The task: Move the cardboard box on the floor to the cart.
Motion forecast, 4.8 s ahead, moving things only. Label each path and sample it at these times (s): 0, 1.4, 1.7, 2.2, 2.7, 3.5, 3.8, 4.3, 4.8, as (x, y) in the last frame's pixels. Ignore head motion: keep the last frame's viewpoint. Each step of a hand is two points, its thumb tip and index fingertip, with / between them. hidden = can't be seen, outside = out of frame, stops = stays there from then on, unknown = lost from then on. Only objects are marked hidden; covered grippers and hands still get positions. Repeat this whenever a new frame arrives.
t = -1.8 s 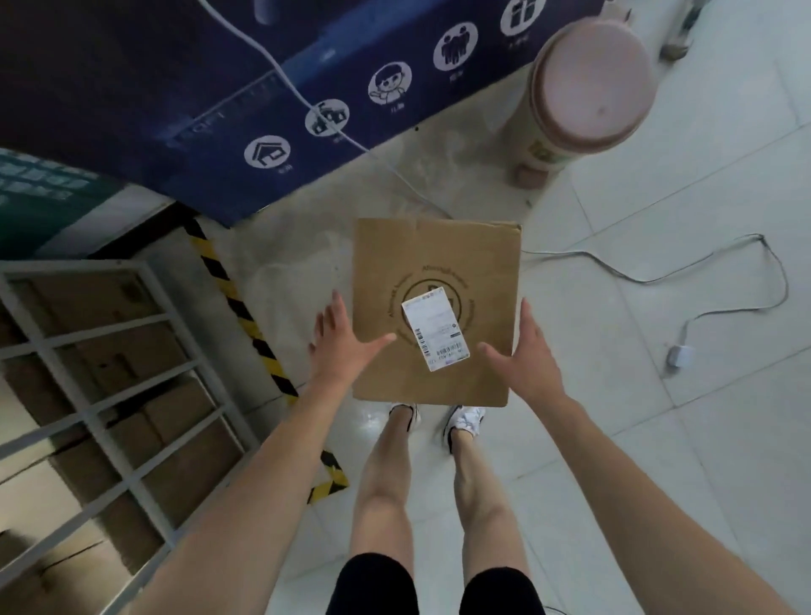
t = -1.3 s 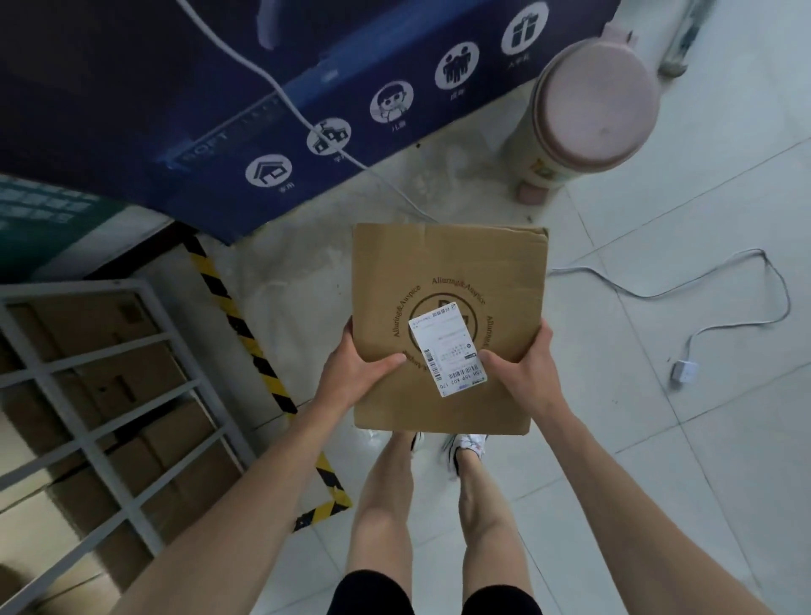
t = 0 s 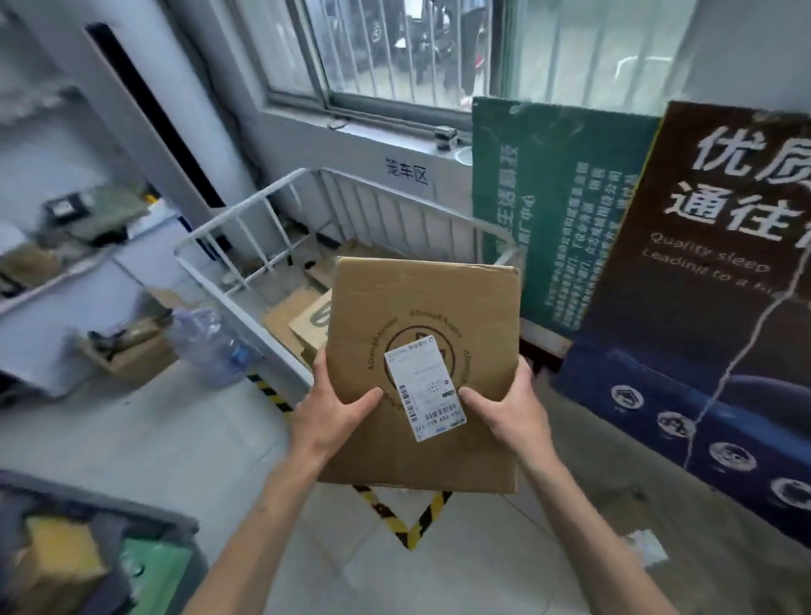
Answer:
cardboard box with round logo: (422, 372) (313, 250) (335, 264) (338, 266) stops
SF cardboard box with QR code: (630, 535) (630, 535) (630, 535) (630, 535) (630, 535) (630, 535) (630, 535) (630, 535) (639, 552)
left hand: (381, 389)/(325, 341) (285, 243)/(280, 222) (313, 256)/(312, 235) (320, 256)/(319, 238) (381, 326)/(396, 289) (601, 558)/(631, 514) (668, 548)/(681, 499) (653, 532)/(645, 493) (619, 525)/(611, 492)
right hand: (459, 387)/(509, 351) (323, 256)/(367, 256) (338, 268)/(379, 279) (343, 267)/(383, 278) (393, 337)/(437, 348) (625, 606)/outside (704, 589)/outside (710, 599)/outside (660, 596)/outside

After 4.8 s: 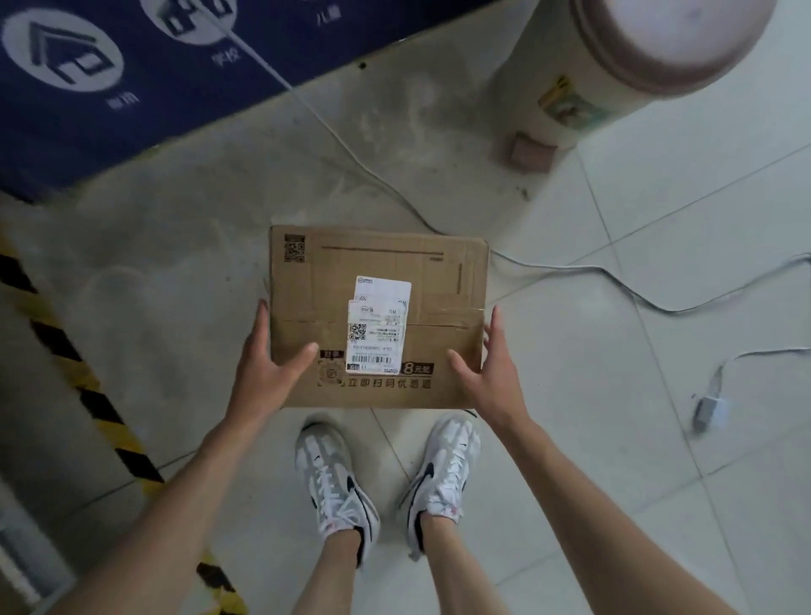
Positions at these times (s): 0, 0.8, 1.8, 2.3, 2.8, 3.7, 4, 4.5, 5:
SF cardboard box with QR code: (378, 318) (196, 307) hidden hidden hidden hidden hidden hidden hidden
right hand: (446, 351)/(497, 306) (508, 447)/outside unknown

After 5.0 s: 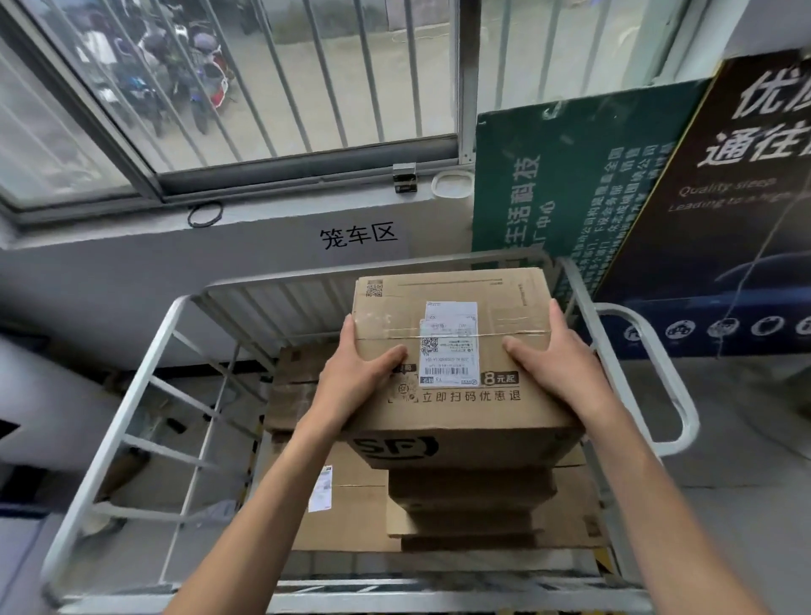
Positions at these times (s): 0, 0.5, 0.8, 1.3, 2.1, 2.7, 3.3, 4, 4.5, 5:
cardboard box with round logo: (469, 488) (469, 488) (469, 488) (469, 488) (469, 488) (469, 488) (469, 488) (460, 411) (303, 415) (295, 478)
SF cardboard box with QR code: (456, 361) (270, 347) (224, 402) (278, 449) (340, 357) (346, 349) stops
left hand: (405, 347)/(352, 310) (220, 351)/(180, 312) (180, 407)/(162, 373) (251, 449)/(234, 431) (321, 354)/(304, 340) (328, 355)/(313, 337) (321, 383)/(311, 347) (421, 416)/(387, 375) (255, 418)/(230, 388) (259, 473)/(241, 445)
right hand: (506, 337)/(555, 295) (317, 336)/(372, 292) (259, 395)/(307, 356) (302, 444)/(338, 419) (361, 351)/(385, 335) (352, 354)/(371, 337) (345, 362)/(368, 337) (473, 414)/(535, 389) (310, 412)/(363, 376) (301, 468)/(346, 445)

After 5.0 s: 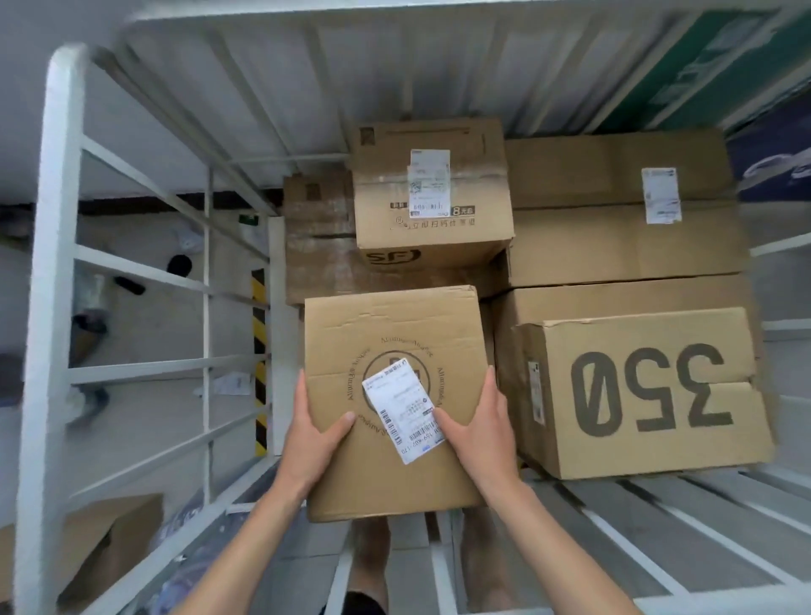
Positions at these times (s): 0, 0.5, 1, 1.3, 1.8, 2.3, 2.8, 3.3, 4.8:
cardboard box with round logo: (397, 401) (439, 360) (445, 359) (446, 369) (455, 370) stops
350 BOOST shoe box: (646, 393) (646, 393) (646, 393) (646, 393) (646, 393) (646, 393) (654, 384) (566, 305) (217, 372)
left hand: (355, 413)/(303, 365) (403, 368)/(358, 328) (416, 371)/(369, 330) (416, 385)/(369, 341) (463, 374)/(418, 324) (618, 397)/(563, 342) (613, 397)/(559, 337) (484, 348)/(400, 282) (28, 518)/(121, 482)
right hand: (433, 407)/(496, 362) (469, 359)/(522, 329) (479, 364)/(519, 334) (479, 380)/(494, 346) (505, 365)/(513, 327) (703, 377)/(744, 348) (721, 384)/(758, 355) (670, 281)/(720, 225) (282, 241)/(278, 265)

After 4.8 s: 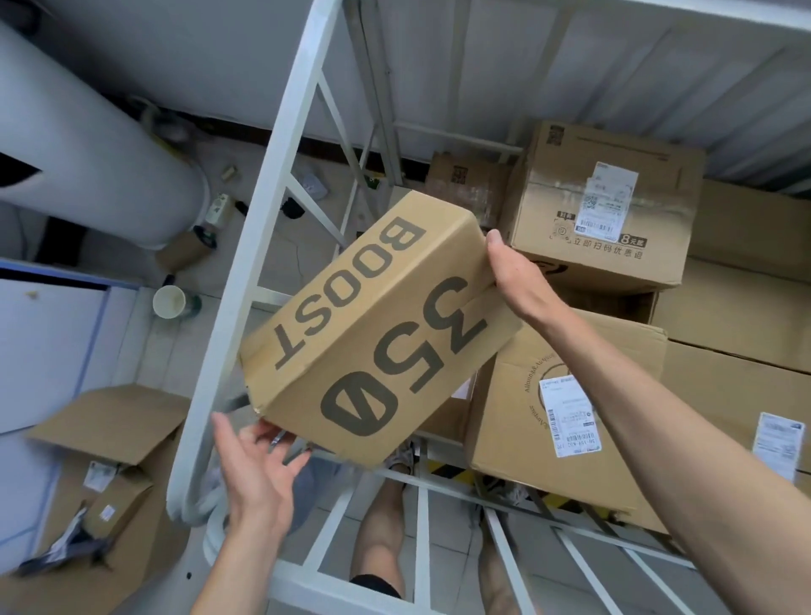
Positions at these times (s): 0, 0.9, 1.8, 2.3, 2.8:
350 BOOST shoe box: (378, 330) (423, 363) (449, 382) (446, 397) (456, 374)
left hand: (216, 408)/(271, 400) (426, 433)/(412, 440) (449, 443)/(439, 367) (443, 457)/(437, 382) (459, 423)/(455, 356)
right hand: (492, 228)/(465, 248) (454, 328)/(455, 285) (450, 352)/(463, 297) (446, 377)/(459, 326) (478, 347)/(484, 303)

